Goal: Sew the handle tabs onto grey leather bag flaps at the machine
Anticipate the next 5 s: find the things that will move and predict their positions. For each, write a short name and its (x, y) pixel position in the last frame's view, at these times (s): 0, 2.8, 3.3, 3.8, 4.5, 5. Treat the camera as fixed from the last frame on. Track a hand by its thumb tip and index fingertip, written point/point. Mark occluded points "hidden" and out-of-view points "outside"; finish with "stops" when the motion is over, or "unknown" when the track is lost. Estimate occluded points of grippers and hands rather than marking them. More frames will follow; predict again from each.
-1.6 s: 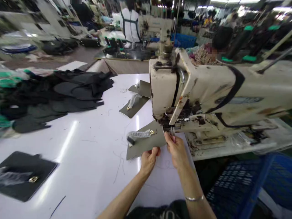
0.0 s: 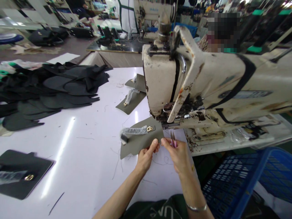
grey leather bag flap with wrapped handle: (141, 137) (135, 125) (134, 127) (131, 140) (163, 155) (162, 149)
pink thread snips: (173, 141) (166, 132) (163, 131) (164, 130) (172, 129) (172, 128)
right hand: (163, 138)/(160, 145) (159, 123)/(156, 132) (157, 122)/(150, 130) (156, 122)/(154, 133) (160, 128)/(159, 133) (159, 127)/(160, 128)

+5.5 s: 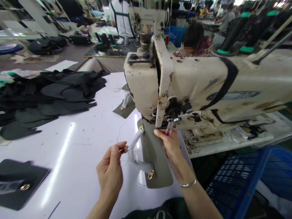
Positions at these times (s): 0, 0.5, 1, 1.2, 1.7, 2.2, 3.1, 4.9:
grey leather bag flap with wrapped handle: (154, 155) (158, 154) (157, 155) (158, 155) (157, 153) (156, 146) (155, 140) (140, 135)
pink thread snips: (169, 130) (171, 135) (176, 140) (173, 136) (175, 136) (172, 132) hidden (166, 133)
left hand: (124, 147)/(129, 144) (155, 142)/(155, 142) (154, 141)/(154, 142) (155, 140)/(156, 141) (152, 131)/(153, 133) (149, 126)/(150, 126) (152, 124)/(151, 123) unknown
right hand: (154, 131)/(155, 133) (155, 135)/(156, 134) (162, 140)/(161, 138) (162, 137)/(160, 139) (161, 137)/(161, 144) (159, 130)/(160, 135) (159, 127)/(159, 133) (155, 126)/(152, 135)

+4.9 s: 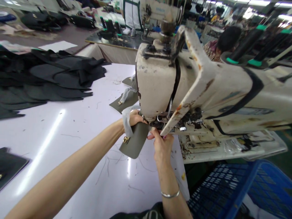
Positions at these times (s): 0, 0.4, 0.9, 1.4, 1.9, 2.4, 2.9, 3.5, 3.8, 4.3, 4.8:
grey leather bag flap with wrapped handle: (137, 135) (135, 132) (136, 131) (139, 135) (144, 135) (144, 136) (142, 136) (144, 134) stops
right hand: (154, 128)/(149, 136) (153, 127)/(149, 134) (152, 127)/(148, 136) (148, 131)/(146, 137) (151, 133)/(149, 137) (151, 136)/(150, 143) (153, 137)/(151, 148) (154, 138)/(154, 149) (153, 135)/(158, 150) (153, 137)/(159, 149) (153, 136)/(156, 147)

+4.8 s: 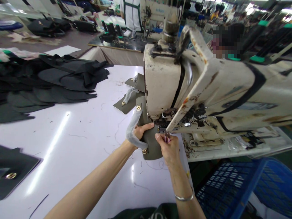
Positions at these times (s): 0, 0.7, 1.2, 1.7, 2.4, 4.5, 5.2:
grey leather bag flap with wrapped handle: (148, 131) (148, 129) (148, 129) (146, 129) (147, 132) (149, 125) (148, 122)
pink thread snips: (168, 137) (167, 135) (168, 135) (173, 134) (177, 130) (170, 136) (172, 137)
right hand: (157, 134)/(160, 145) (156, 132)/(163, 143) (157, 131)/(163, 142) (160, 133)/(164, 141) (166, 130)/(171, 137) (159, 134)/(170, 143) (160, 132)/(165, 143)

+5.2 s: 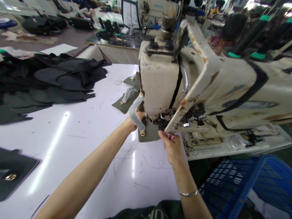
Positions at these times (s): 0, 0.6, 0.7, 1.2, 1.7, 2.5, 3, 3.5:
grey leather bag flap with wrapped handle: (147, 122) (146, 120) (146, 120) (143, 113) (143, 112) (134, 119) (139, 140) (136, 141)
pink thread snips: (171, 136) (169, 143) (169, 143) (165, 137) (161, 136) (161, 135) (170, 134) (170, 134)
left hand: (153, 113)/(153, 109) (151, 110)/(152, 108) (151, 110)/(152, 107) (151, 104)/(151, 104) (149, 105)/(150, 104) (139, 115)/(136, 114) (137, 138)/(137, 134) (145, 148)/(141, 132)
right hand: (159, 131)/(164, 143) (157, 135)/(153, 142) (157, 135)/(153, 141) (156, 127)/(151, 134) (153, 126)/(149, 137) (153, 126)/(150, 135) (157, 132)/(158, 139) (157, 131)/(159, 138)

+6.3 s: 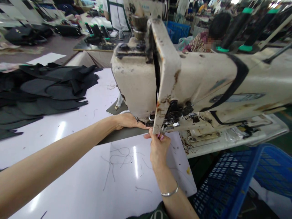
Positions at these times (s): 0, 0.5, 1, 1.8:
grey leather bag flap with wrapped handle: (123, 133) (122, 133) (120, 151) (153, 167)
right hand: (151, 127)/(146, 135) (149, 127)/(144, 135) (149, 127)/(144, 135) (152, 130)/(152, 137)

